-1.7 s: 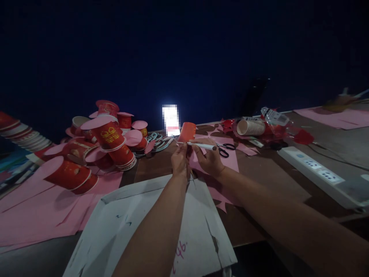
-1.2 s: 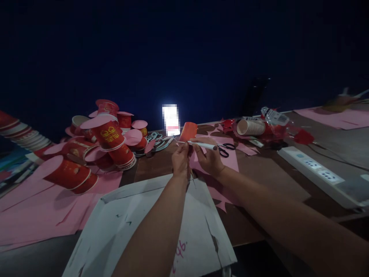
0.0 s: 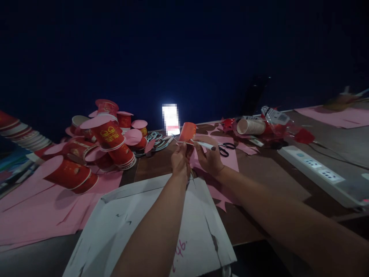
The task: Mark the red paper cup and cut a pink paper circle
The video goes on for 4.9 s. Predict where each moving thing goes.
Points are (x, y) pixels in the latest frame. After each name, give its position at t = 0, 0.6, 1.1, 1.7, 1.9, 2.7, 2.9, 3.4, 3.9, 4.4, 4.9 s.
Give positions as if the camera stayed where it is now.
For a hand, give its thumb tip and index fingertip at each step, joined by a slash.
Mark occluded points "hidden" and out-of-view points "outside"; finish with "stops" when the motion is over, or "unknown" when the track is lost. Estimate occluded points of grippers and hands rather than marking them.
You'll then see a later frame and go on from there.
white marker pen: (204, 145) (207, 143) (206, 142) (207, 140) (209, 140) (206, 142) (207, 141) stops
right hand: (195, 144)/(193, 141) (198, 143)/(194, 140) (197, 143)/(194, 141) (198, 142)/(195, 141) (201, 141)/(197, 138) (197, 144)/(195, 142) (199, 142)/(197, 141) stops

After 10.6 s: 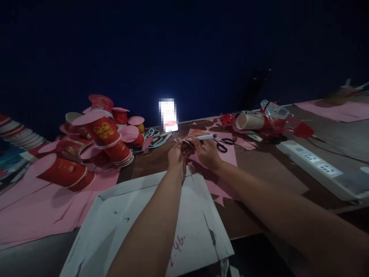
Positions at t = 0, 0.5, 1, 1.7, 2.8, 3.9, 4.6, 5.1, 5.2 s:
red paper cup with pink paper disc: (193, 135) (188, 132) stops

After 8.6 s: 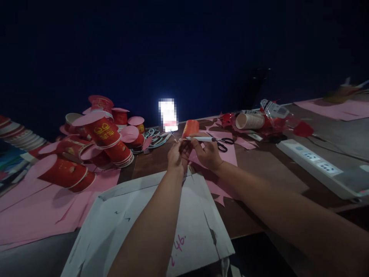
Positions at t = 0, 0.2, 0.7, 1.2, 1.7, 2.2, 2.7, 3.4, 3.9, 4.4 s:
left hand: (182, 139)/(183, 140) (180, 139)/(183, 139) (180, 139)/(180, 139) (183, 139)/(183, 139) (184, 139)/(184, 139) (187, 138)/(186, 139) (184, 138)/(186, 138) (189, 139)/(190, 138) (191, 140)/(193, 140) unknown

